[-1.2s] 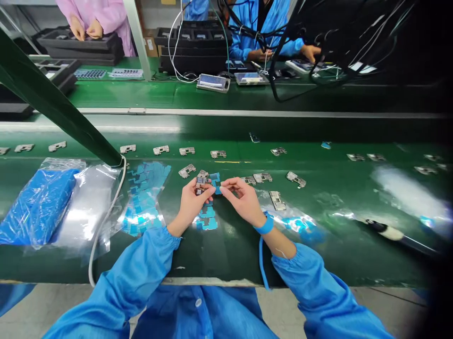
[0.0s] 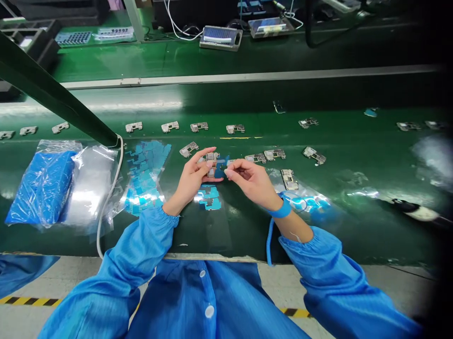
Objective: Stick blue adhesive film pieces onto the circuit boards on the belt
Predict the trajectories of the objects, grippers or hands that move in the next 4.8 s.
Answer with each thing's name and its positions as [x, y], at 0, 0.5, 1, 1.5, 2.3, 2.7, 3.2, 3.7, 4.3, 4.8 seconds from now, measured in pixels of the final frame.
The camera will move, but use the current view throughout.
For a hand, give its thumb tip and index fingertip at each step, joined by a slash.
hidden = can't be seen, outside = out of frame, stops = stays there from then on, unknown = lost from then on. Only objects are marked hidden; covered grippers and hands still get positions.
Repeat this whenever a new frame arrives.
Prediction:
left hand: [219, 161]/[216, 150] [216, 158]/[222, 157] stops

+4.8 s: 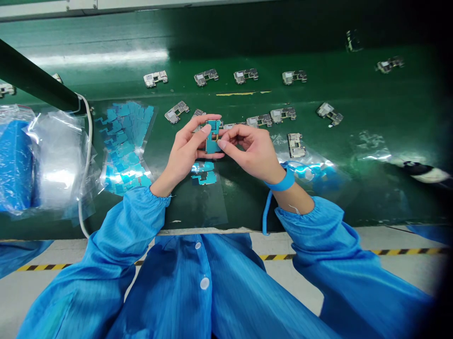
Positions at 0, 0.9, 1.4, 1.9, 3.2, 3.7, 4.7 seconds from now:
small silver circuit board: [213, 137] [212, 135] [213, 134] [213, 134] [205, 128] [208, 129] hidden
blue adhesive film piece: [213, 137] [212, 136] [213, 135] [213, 135] [205, 129] [208, 130] hidden
left hand: [212, 123]/[219, 118] [217, 131]/[218, 117] [215, 148]/[218, 116] [222, 147]/[219, 115] [211, 128]/[207, 107] [206, 121]/[211, 106] [181, 107]/[186, 102]
right hand: [214, 144]/[223, 148] [217, 144]/[223, 147] [219, 142]/[224, 148] [218, 142]/[225, 147] [227, 130]/[221, 141] [229, 134]/[224, 155] unknown

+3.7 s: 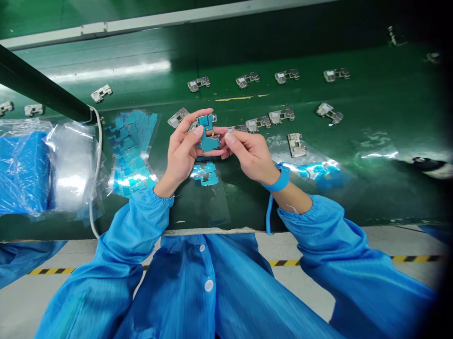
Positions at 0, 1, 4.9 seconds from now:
small silver circuit board: [208, 133] hidden [319, 48]
blue adhesive film piece: [208, 134] hidden [319, 48]
small silver circuit board: [199, 84] [199, 84] [225, 140]
blue adhesive film piece: [208, 179] [208, 179] [229, 128]
left hand: [205, 126]/[210, 112] [182, 114]/[187, 109] [219, 137]/[214, 119]

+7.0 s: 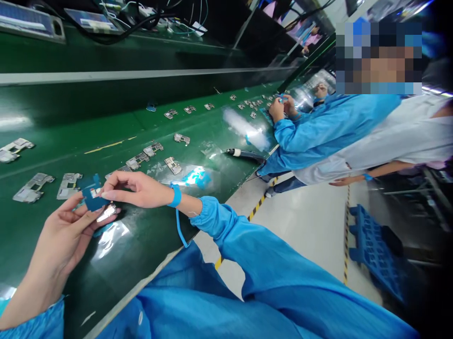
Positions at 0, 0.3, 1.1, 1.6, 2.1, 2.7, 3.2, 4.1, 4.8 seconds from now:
small silver circuit board: [101, 203] [90, 200] [93, 201] [93, 202] stops
blue adhesive film piece: [94, 194] [98, 180] [92, 203] stops
left hand: [104, 206]/[93, 192] [104, 203]/[90, 185] [66, 192]/[94, 181] [69, 193]/[95, 182] [73, 194]/[94, 184] stops
right hand: [99, 206]/[105, 197] [98, 191]/[108, 187] [95, 210]/[111, 206] [95, 211]/[112, 205] [93, 211]/[113, 204] [95, 210]/[113, 203] [92, 213]/[113, 205] stops

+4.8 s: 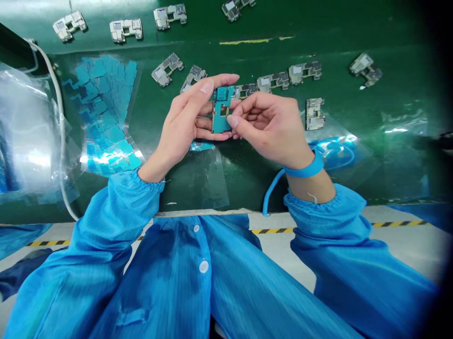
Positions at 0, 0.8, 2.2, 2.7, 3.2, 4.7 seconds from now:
small silver circuit board: [222, 110] [226, 107] [225, 107] [225, 108] [228, 106] [236, 102]
blue adhesive film piece: [223, 110] [226, 108] [226, 108] [227, 108] [229, 106] [238, 102]
left hand: [216, 83]/[238, 82] [225, 91]/[239, 81] [224, 84]/[234, 80] [224, 86]/[235, 81] [229, 96]/[235, 81] [231, 97]/[232, 81]

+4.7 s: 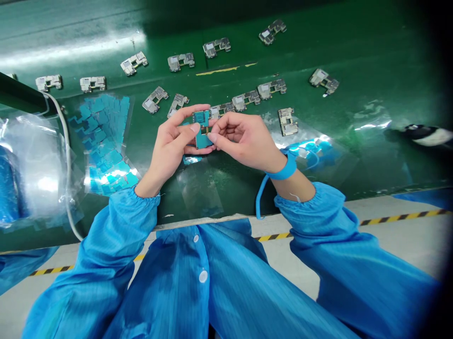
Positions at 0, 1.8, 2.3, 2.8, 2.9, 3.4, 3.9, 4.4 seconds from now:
small silver circuit board: [202, 129] outside stops
blue adhesive film piece: [202, 130] outside stops
small silver circuit board: [181, 61] hidden [161, 98] [138, 110] [146, 115] [154, 115] [163, 115] [163, 120]
blue adhesive film piece: hidden [188, 159] [188, 159] [188, 159] [188, 159] [183, 159] [198, 114] [199, 113]
left hand: [204, 122]/[207, 107] [161, 102]/[160, 89] [174, 99]/[172, 96] [120, 79]/[138, 67] [135, 82]/[152, 79] [181, 115]/[187, 118] [193, 117]/[192, 113] [197, 117]/[191, 118]

